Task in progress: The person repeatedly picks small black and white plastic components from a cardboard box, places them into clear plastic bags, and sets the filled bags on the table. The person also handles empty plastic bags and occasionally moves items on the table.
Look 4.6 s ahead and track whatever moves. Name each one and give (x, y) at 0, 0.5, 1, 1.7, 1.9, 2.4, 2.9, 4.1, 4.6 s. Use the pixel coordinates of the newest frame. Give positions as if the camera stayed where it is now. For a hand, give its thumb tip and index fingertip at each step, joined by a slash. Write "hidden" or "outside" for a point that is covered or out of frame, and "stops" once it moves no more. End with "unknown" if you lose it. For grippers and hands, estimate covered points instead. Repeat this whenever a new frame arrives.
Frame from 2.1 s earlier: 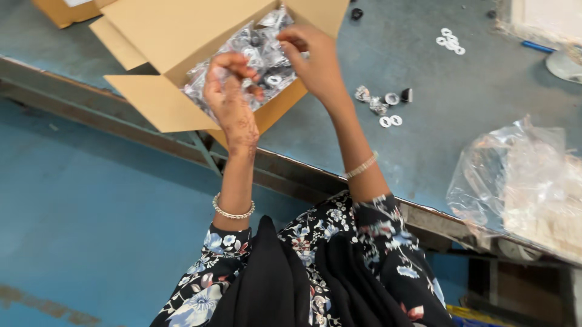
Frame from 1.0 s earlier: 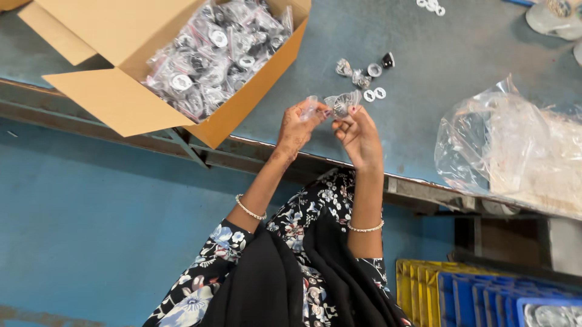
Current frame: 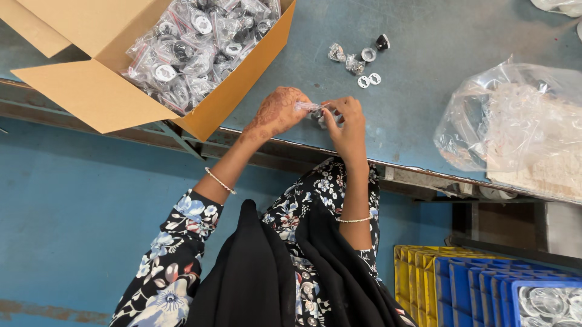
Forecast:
crumpled empty clear plastic bags: (303, 106) (300, 96) (300, 99) (302, 101) (306, 106) (306, 106) (311, 100) (296, 85) (289, 79)
small clear zip bag for parts: (320, 113) (316, 100) (316, 99) (316, 97) (317, 99) (319, 101) (323, 98) (324, 99) (311, 83)
left hand: (308, 109)/(309, 105) (311, 108)/(308, 109) (311, 109)/(311, 108) (314, 108)/(307, 109) (316, 113)/(306, 106) (317, 112)/(310, 110) (317, 102)/(307, 100) (307, 91)/(306, 94) (300, 80)/(300, 79)
right hand: (323, 111)/(323, 103) (318, 105)/(316, 106) (323, 105)/(316, 106) (321, 105)/(315, 104) (321, 106)/(317, 105) (322, 107)/(320, 111) (329, 104)/(331, 106) (335, 100)/(332, 98) (357, 86)/(368, 74)

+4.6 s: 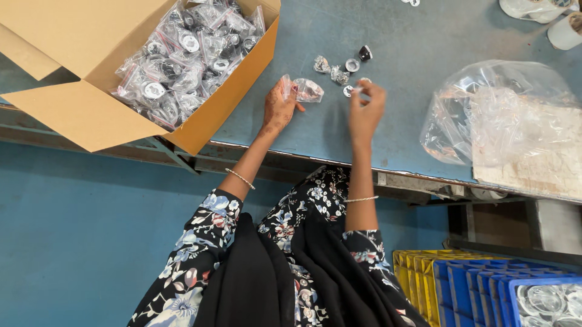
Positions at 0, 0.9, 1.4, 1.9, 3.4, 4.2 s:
crumpled empty clear plastic bags: (286, 87) (268, 79) (291, 112) (280, 111) (302, 127) (308, 130)
small clear zip bag for parts: (307, 91) (299, 93) (297, 119) hidden hidden hidden
small clear zip bag for parts: hidden hidden hidden (267, 44) (312, 119) (317, 124)
clear plastic cone lens: (361, 87) (375, 79) (385, 74) stops
black plastic lens holder: hidden (338, 84) (354, 66) stops
left hand: (296, 88)/(296, 87) (281, 82)/(281, 83) (289, 107)/(289, 100) (283, 95)/(288, 116) (315, 132)/(308, 131) (317, 131)/(310, 128)
right hand: (352, 91)/(363, 79) (328, 89)/(335, 77) (252, 54)/(252, 35) (271, 68)/(277, 49) (318, 130)/(314, 130) (324, 130)/(316, 132)

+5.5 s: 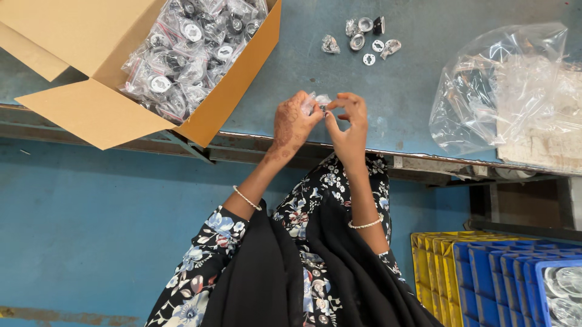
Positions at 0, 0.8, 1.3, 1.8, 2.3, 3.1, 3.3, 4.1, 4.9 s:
crumpled empty clear plastic bags: (308, 104) (312, 114) (301, 101) (298, 99) (285, 96) (285, 100) (285, 100) (279, 93) (288, 102)
small clear zip bag for parts: (322, 103) (326, 110) (331, 98) (324, 96) (304, 91) (306, 84) (305, 82) (286, 84) hidden
clear plastic cone lens: hidden hidden hidden hidden (365, 86) (390, 61) stops
left hand: (320, 105)/(308, 106) (326, 116)/(325, 112) (317, 105)/(317, 104) (309, 101)/(309, 107) (290, 91)/(295, 93) (285, 88)/(290, 90) (289, 87)/(294, 86) (281, 83)/(283, 79) (291, 89)/(290, 81)
right hand: (329, 113)/(332, 107) (332, 110)/(326, 104) (339, 106)/(336, 101) (337, 106)/(332, 98) (361, 91)/(363, 82) (312, 98)/(314, 80) (314, 97)/(317, 78) (312, 82)/(314, 70) (327, 5)/outside

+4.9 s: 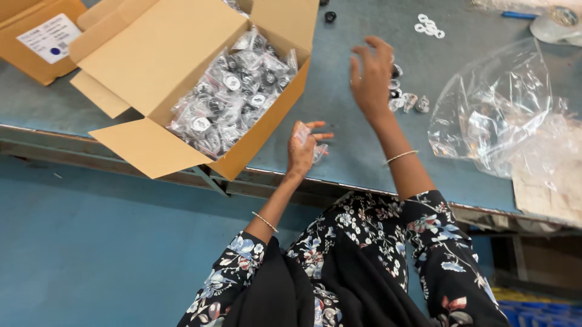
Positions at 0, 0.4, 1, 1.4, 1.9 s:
crumpled empty clear plastic bags: (310, 143) (308, 148) (322, 146) (334, 147) (331, 150)
small clear zip bag for parts: hidden (268, 62) (340, 124) (347, 122) (349, 125)
left hand: (314, 132)/(313, 125) (310, 137)/(309, 141) (323, 131)/(328, 131) (341, 141)/(343, 132) (340, 139)/(342, 134)
right hand: (351, 63)/(354, 54) (270, 68)/(277, 58) (348, 123)/(347, 123) (351, 132)/(347, 133) (352, 136)/(347, 135)

